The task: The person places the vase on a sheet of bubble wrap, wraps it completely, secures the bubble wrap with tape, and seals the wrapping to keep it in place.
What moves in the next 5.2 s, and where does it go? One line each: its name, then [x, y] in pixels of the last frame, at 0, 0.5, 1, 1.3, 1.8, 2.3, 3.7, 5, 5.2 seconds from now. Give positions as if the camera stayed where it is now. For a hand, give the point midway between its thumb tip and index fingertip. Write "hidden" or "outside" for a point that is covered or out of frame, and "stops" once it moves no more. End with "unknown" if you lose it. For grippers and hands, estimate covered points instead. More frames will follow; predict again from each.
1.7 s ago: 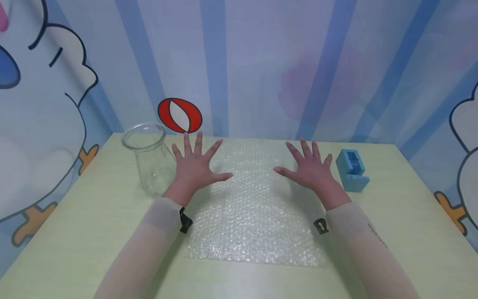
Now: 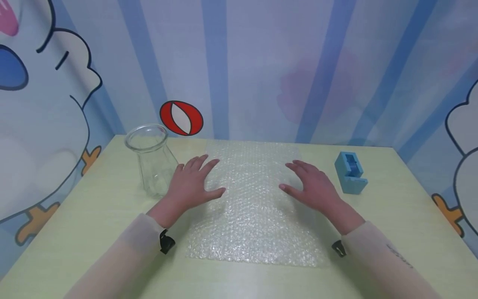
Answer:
left hand: [222, 172] [212, 176] [197, 178] [182, 181] [159, 176] [150, 169] [162, 166] [161, 164] [159, 161]
right hand: [281, 173] [275, 179] [268, 181] [264, 180] [261, 180] [260, 181] [263, 181] [274, 176] [276, 171]

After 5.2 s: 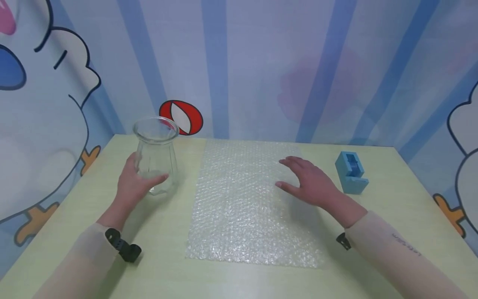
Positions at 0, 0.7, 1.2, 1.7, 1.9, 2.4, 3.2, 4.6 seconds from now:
clear glass vase: [157, 157] [167, 151] [189, 158] [209, 164] [217, 168] [233, 177] [238, 180] [248, 196]
left hand: [159, 161] [168, 158] [182, 163] [197, 168] [204, 169] [218, 175] [230, 177] [238, 194]
right hand: [276, 171] [278, 163] [269, 162] [257, 166] [252, 167] [243, 177] [243, 181] [256, 194]

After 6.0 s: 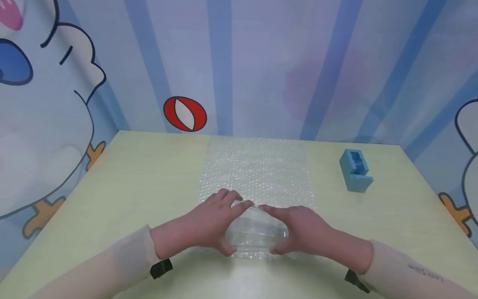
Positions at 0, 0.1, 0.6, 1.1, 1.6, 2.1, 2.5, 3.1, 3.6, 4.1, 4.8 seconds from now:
clear glass vase: [254, 229] [254, 229] [254, 225] [254, 221] [254, 221] [254, 221] [253, 218] [254, 215] [254, 214] [254, 213] [258, 211]
left hand: [243, 220] [244, 221] [246, 216] [247, 220] [239, 237] [244, 229] [247, 223] [242, 211] [247, 213] [248, 212] [247, 205]
right hand: [263, 223] [263, 223] [264, 219] [263, 217] [263, 216] [263, 216] [263, 214] [272, 224] [269, 216] [270, 213] [294, 236]

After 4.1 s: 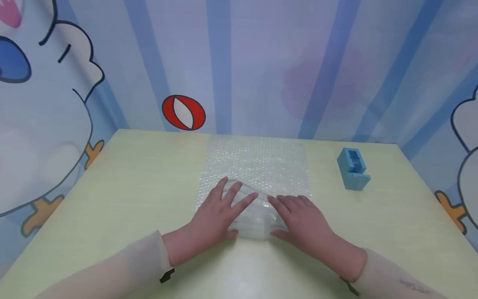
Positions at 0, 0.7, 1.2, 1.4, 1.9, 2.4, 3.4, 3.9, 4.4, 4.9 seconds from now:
clear glass vase: [253, 211] [257, 209] [257, 205] [257, 203] [255, 201] [252, 206] [250, 201] stops
left hand: [247, 210] [246, 204] [245, 202] [245, 198] [242, 196] [241, 200] [240, 208] [247, 205] [246, 191] [247, 185]
right hand: [268, 211] [292, 234] [288, 216] [285, 206] [263, 198] [261, 201] [264, 196] [260, 193] stops

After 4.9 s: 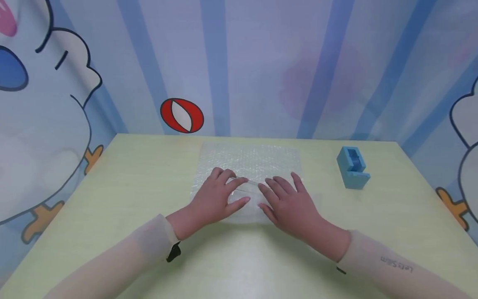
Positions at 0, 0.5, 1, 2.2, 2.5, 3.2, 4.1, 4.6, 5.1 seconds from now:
left hand: [247, 187] [246, 178] [245, 174] [246, 193] [242, 190] stops
right hand: [259, 192] [255, 199] [252, 193] [253, 186] [253, 185] [252, 187] [250, 181] [257, 183] [263, 199]

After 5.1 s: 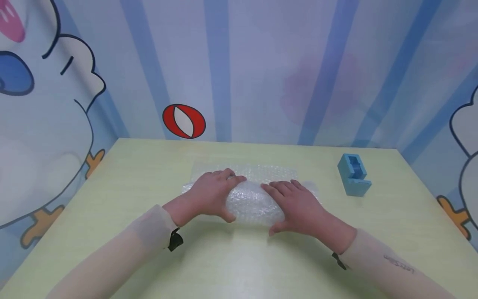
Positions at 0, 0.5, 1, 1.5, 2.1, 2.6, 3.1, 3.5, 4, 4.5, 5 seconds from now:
bubble wrap sheet: [250, 199] [250, 198] [249, 195] [250, 192] [251, 191] [249, 192] [248, 191] [248, 190] [243, 187] stops
left hand: [240, 196] [241, 193] [242, 189] [244, 181] [242, 182] [250, 192] [246, 192] [245, 192] [240, 190] stops
right hand: [264, 205] [265, 199] [264, 194] [263, 192] [264, 189] [265, 188] [265, 186] [264, 186] [258, 184] [258, 184] [260, 181]

